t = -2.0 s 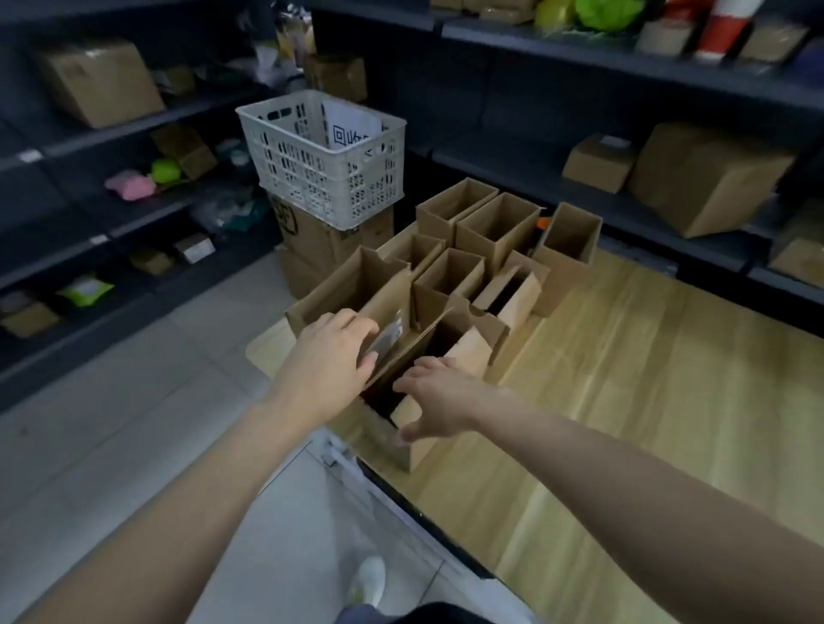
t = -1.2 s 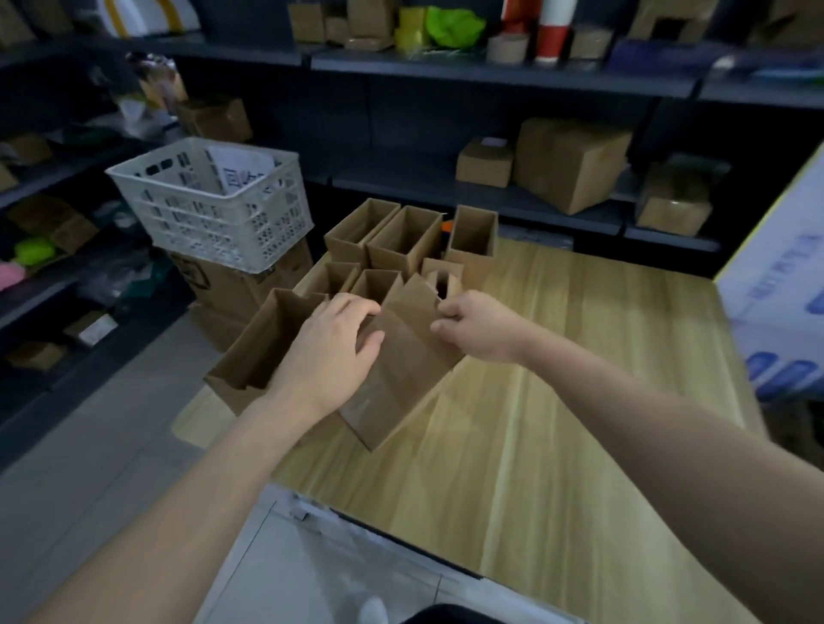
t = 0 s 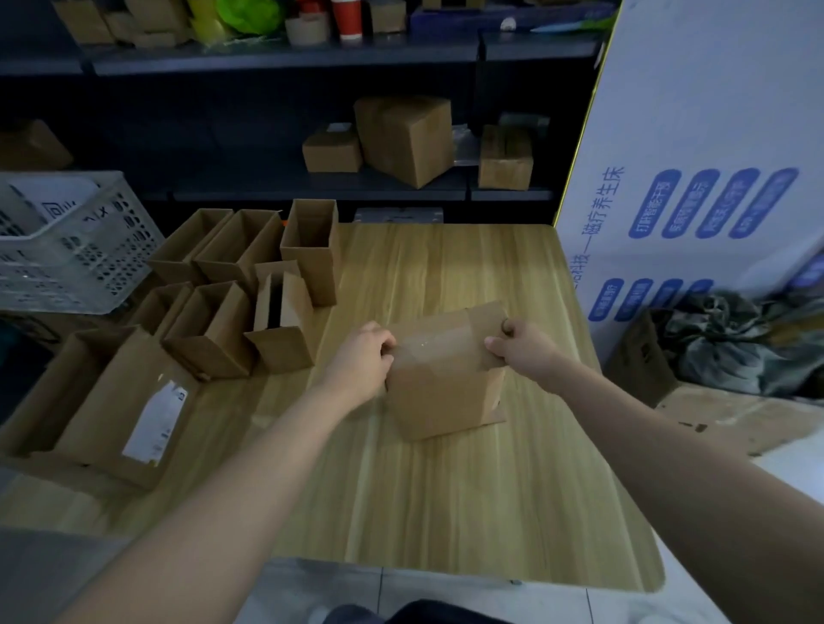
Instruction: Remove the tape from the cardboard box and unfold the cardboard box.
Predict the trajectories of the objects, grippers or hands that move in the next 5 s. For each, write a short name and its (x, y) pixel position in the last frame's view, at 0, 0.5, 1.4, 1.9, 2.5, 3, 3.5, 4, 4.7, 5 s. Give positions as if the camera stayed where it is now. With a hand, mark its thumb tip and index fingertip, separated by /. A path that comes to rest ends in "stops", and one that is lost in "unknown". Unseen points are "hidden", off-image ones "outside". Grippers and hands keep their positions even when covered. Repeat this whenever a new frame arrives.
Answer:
medium brown cardboard box: (447, 371) (445, 371) (446, 371) (450, 375) (451, 374) (451, 374) (450, 373) (450, 371) (447, 372) (446, 344)
left hand: (389, 349)/(394, 340) (404, 339)/(405, 329) (404, 335)/(406, 342) (442, 340)/(433, 324) (435, 338)/(437, 340) (436, 334)/(439, 332) (437, 333)/(444, 331) (413, 314)/(417, 324) (401, 352)/(380, 364) (413, 318)/(399, 323)
right hand: (484, 339)/(491, 336) (456, 369)/(470, 295) (458, 375)/(467, 297) (458, 375)/(465, 301) (458, 377)/(467, 302) (458, 376)/(465, 303) (459, 375)/(466, 301) (459, 372)/(466, 298) (461, 376)/(469, 302) (418, 382)/(420, 275)

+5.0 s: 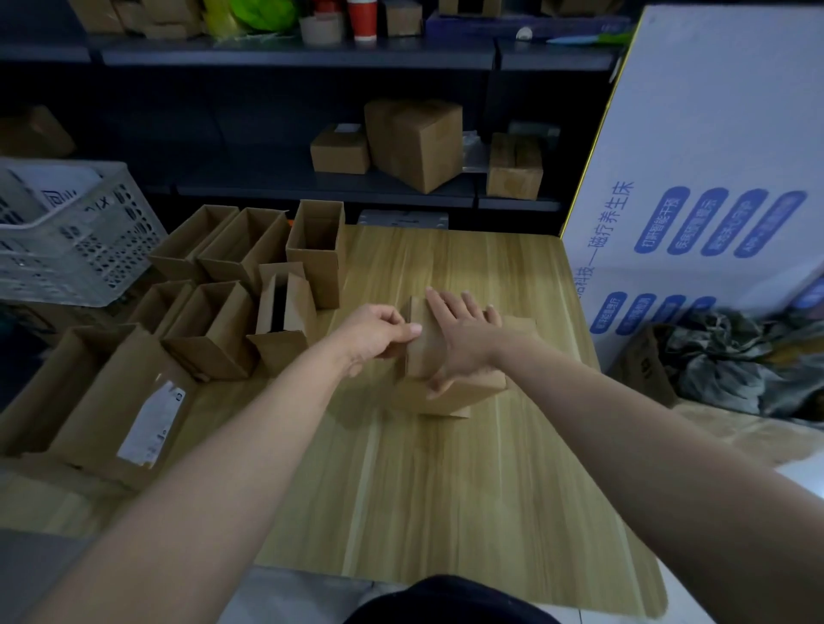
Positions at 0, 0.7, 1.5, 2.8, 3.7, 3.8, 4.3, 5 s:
medium brown cardboard box: (453, 358) (454, 357) (435, 392) (440, 347) (450, 355) (449, 354) (427, 367) (419, 363)
strip of clear packing tape: hidden (389, 312) (406, 354) (353, 384) (379, 414) (381, 414) (370, 425) (363, 428)
left hand: (421, 330)/(407, 334) (355, 302)/(355, 302) (419, 350)/(394, 328) (340, 379)/(347, 377) (367, 410)/(352, 405) (368, 415)/(357, 412) (358, 426)/(344, 413) (380, 437)/(354, 425)
right hand: (423, 394)/(428, 285) (501, 400)/(525, 307) (448, 412)/(452, 325) (461, 382)/(466, 295) (474, 394)/(472, 305) (474, 393)/(471, 305) (454, 404)/(447, 317) (443, 397)/(438, 312)

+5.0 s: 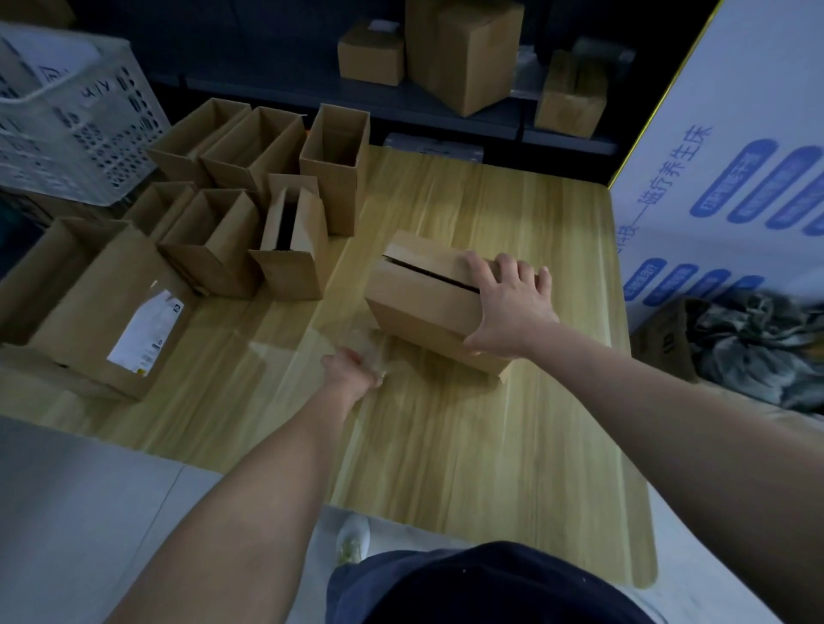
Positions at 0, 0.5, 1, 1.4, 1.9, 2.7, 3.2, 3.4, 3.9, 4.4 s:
medium brown cardboard box: (438, 304) (447, 301) (461, 312) (469, 317) (446, 327) (472, 332) (494, 356) (504, 354) (504, 332) (504, 297)
strip of clear packing tape: (368, 365) (379, 356) (389, 361) (384, 364) (376, 368) (390, 381) stops
left hand: (385, 377)/(358, 361) (380, 369)/(374, 366) (386, 369)/(362, 344) (383, 369)/(349, 354) (347, 364)/(352, 352) (438, 287)/(394, 275) (446, 296)/(420, 283) (437, 304)/(433, 283) (463, 292)/(437, 275) (438, 211)/(443, 202)
right hand: (459, 345)/(467, 248) (471, 343)/(479, 248) (488, 354)/(495, 258) (498, 357)/(506, 262) (470, 364)/(475, 272) (479, 323)/(501, 282) (470, 337)/(496, 304) (480, 335)/(500, 269) (511, 267)/(510, 280) (545, 224)/(559, 243)

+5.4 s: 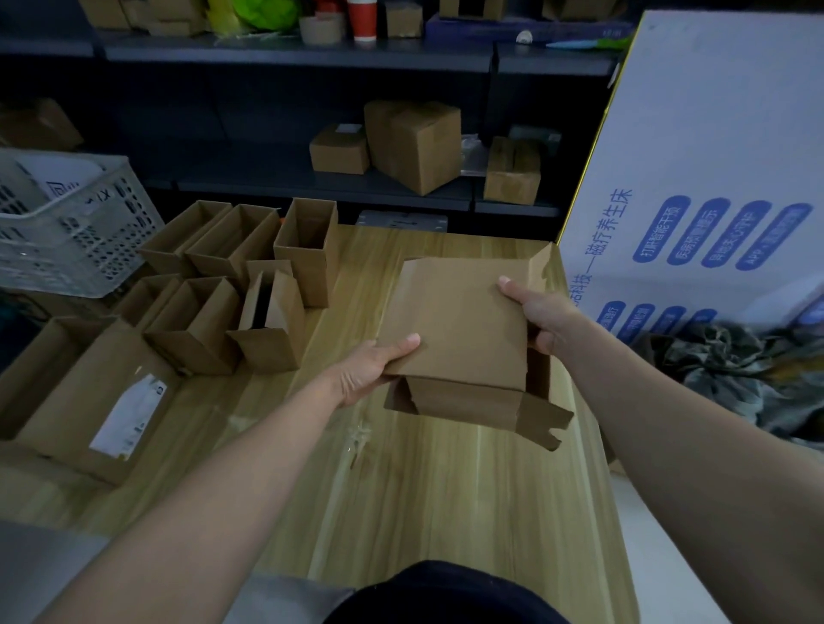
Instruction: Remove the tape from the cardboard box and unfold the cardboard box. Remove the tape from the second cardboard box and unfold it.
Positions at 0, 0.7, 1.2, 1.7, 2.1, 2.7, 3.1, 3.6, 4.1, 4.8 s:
medium brown cardboard box: (466, 341) (458, 373) (465, 333) (468, 353) (476, 387) (487, 333) (476, 372) (471, 386) stops
small brown cardboard box: (269, 318) (269, 318) (269, 318) (269, 318) (269, 318) (269, 318) (269, 318) (269, 318) (272, 313) (291, 324)
left hand: (423, 341)/(422, 352) (392, 288)/(395, 327) (415, 334)/(410, 319) (420, 314)/(404, 341) (420, 390)/(409, 389) (437, 366)/(432, 357) (424, 388)/(416, 369) (363, 351)/(372, 341) (219, 348)/(231, 341) (240, 330)/(219, 309)
right hand: (492, 280)/(504, 299) (472, 343)/(493, 322) (514, 280)/(519, 315) (507, 338)/(521, 345) (516, 391)/(537, 396) (536, 358)/(548, 345) (533, 386)/(538, 378) (423, 343)/(421, 339) (266, 327)/(261, 308) (278, 272)/(296, 264)

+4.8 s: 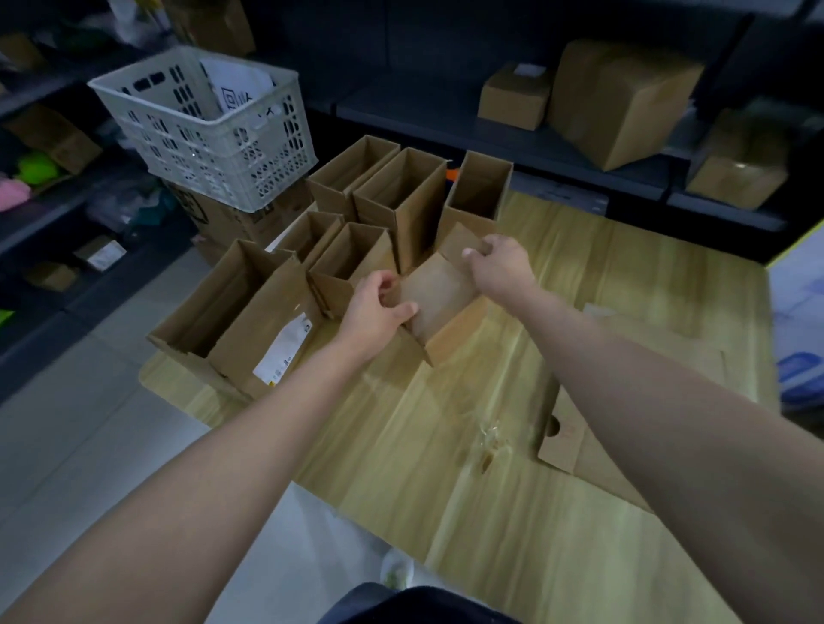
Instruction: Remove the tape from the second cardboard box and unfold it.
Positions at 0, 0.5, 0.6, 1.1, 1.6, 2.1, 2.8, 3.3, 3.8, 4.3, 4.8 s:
small brown cardboard box: (447, 296) (533, 340) (551, 343) (607, 379) (602, 390) (594, 395) (597, 395) (606, 378) (626, 355) (569, 390) (577, 405)
left hand: (416, 301)/(396, 271) (500, 333)/(495, 312) (521, 334)/(512, 311) (585, 381)/(579, 345) (577, 385)/(574, 358) (576, 382)/(563, 356) (561, 374)/(567, 370) (575, 346)/(581, 346) (598, 353)/(583, 331) (572, 332)/(540, 355) (554, 385)/(547, 387)
right hand: (467, 246)/(480, 238) (577, 290)/(580, 305) (601, 298)/(603, 309) (667, 358)/(665, 342) (629, 418)/(639, 327) (613, 425)/(617, 336) (615, 426)/(618, 337) (619, 412)/(632, 319) (691, 347)/(667, 362) (566, 393)/(579, 345) (605, 412)/(610, 359)

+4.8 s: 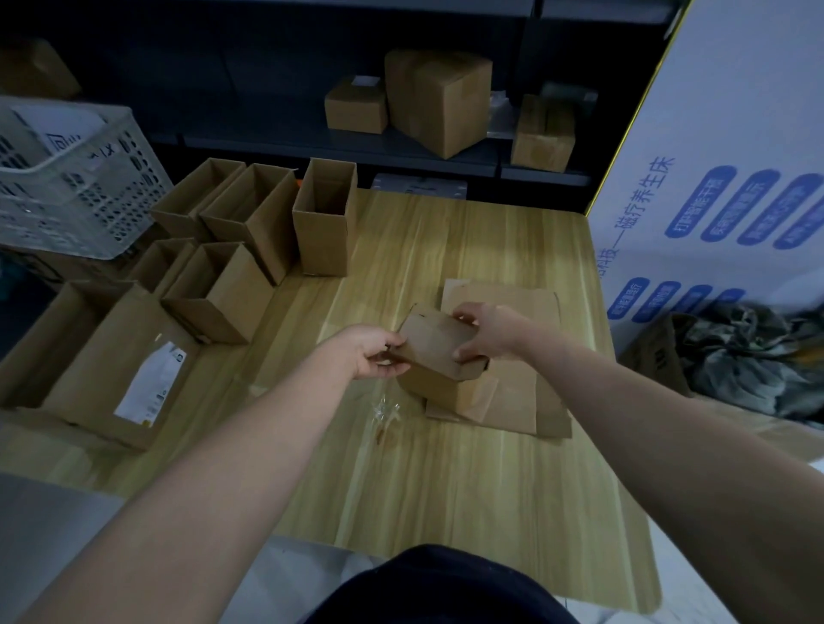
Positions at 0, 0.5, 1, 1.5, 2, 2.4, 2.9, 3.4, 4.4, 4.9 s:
small brown cardboard box: (439, 359) (447, 364) (452, 365) (450, 362) (448, 361) (446, 361) (443, 362) (442, 363) (448, 304) (441, 305)
left hand: (408, 344)/(402, 347) (431, 343)/(440, 323) (446, 338)/(449, 337) (442, 334)/(447, 329) (443, 333)/(446, 337) (438, 333)/(443, 337) (422, 331)/(432, 337) (439, 346)/(439, 342) (392, 285)/(364, 289) (396, 300)/(390, 305)
right hand: (450, 355)/(452, 311) (454, 391)/(462, 324) (450, 392)/(458, 328) (449, 385)/(458, 324) (449, 387)/(456, 322) (449, 386)/(455, 319) (449, 390)/(452, 323) (447, 388)/(449, 314) (468, 343)/(481, 258) (453, 342)/(471, 237)

